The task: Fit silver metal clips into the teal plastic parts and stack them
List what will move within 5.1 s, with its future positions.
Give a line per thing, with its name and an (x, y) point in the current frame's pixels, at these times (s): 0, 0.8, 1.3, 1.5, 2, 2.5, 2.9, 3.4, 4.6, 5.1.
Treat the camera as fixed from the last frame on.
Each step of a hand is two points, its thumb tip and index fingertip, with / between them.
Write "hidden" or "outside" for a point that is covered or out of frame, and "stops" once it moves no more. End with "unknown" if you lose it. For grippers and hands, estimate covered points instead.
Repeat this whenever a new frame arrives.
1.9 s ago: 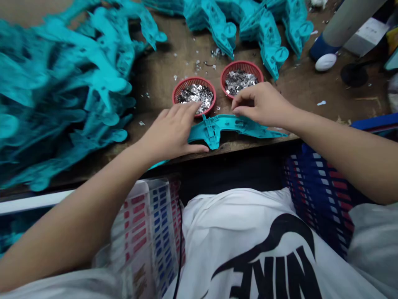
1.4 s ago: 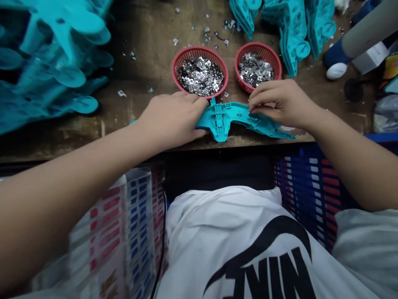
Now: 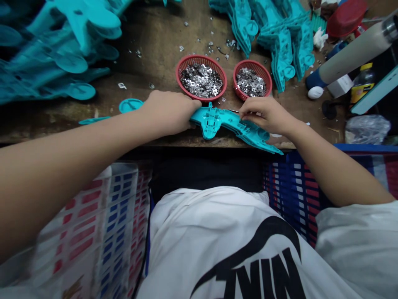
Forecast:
stack of teal plastic parts: (210, 120) (210, 120) (203, 122) (203, 123) (205, 123) (207, 126) (203, 127) (203, 124) stops
small screwdriver: (236, 111) (236, 111) (246, 115) (244, 115) (239, 119) (237, 122) (241, 124) hidden (245, 107) (245, 106)
left hand: (189, 126)/(195, 115) (191, 127)/(195, 115) (187, 131)/(186, 112) (189, 134)/(193, 111) (194, 136)/(193, 117) (206, 146)/(213, 99) (215, 139)/(227, 119) (213, 134)/(227, 118) (216, 131)/(230, 117) (216, 132)/(231, 117)
right hand: (239, 117)/(236, 121) (244, 110)/(236, 108) (242, 119)/(248, 118) (242, 119)/(248, 117) (239, 126)/(234, 126) (244, 127)/(238, 128) (246, 124)/(240, 130) (246, 126)/(241, 131) (236, 117)/(228, 114) (236, 117)/(229, 113)

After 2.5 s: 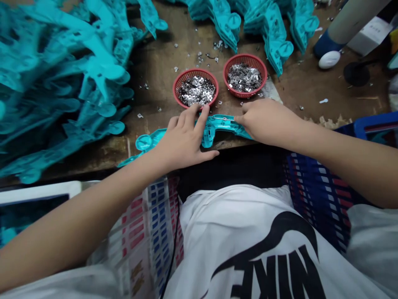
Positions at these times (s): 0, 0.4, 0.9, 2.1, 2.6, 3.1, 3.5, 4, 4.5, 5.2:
small screwdriver: (233, 121) (236, 122) hidden (235, 104) (234, 103) (242, 102) (242, 101) (234, 113) stops
left hand: (213, 149)/(209, 104) (220, 141)/(228, 119) (218, 136)/(228, 117) (219, 133)/(230, 116) (219, 133)/(231, 116) (219, 134)/(229, 117) (219, 133)/(228, 117) (220, 136)/(225, 116) (224, 127)/(225, 119) (220, 128)/(224, 116)
right hand: (244, 123)/(241, 125) (243, 121)/(241, 126) (245, 122)/(243, 127) (232, 116)/(225, 114) (232, 115)/(226, 113) (235, 112)/(228, 111) (234, 110)/(228, 109) (232, 123)/(230, 115) (234, 131)/(230, 115) (234, 131)/(230, 115)

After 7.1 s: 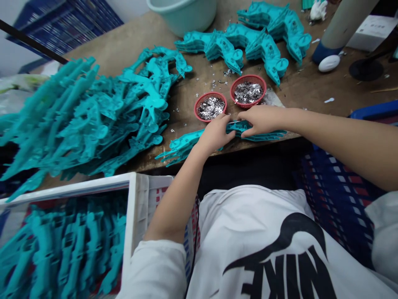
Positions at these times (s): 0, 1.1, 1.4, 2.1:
right hand: (242, 134)/(237, 121) (245, 137)/(241, 127) stops

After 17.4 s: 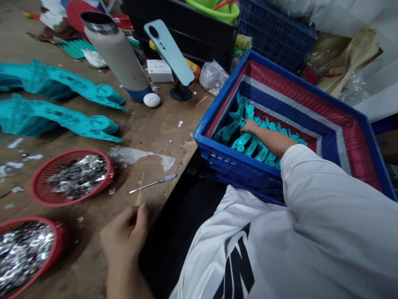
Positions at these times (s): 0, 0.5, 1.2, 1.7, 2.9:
stack of teal plastic parts: (34, 117) (34, 117) (34, 117) (55, 113) hidden
left hand: (143, 209)/(143, 221) (145, 206)/(144, 219) (196, 175)/(192, 181) (202, 171)/(197, 175) (178, 170)/(177, 171)
right hand: (238, 131)/(241, 126) (235, 134)/(244, 119) (160, 117)/(157, 111) (83, 128)/(42, 122) unknown

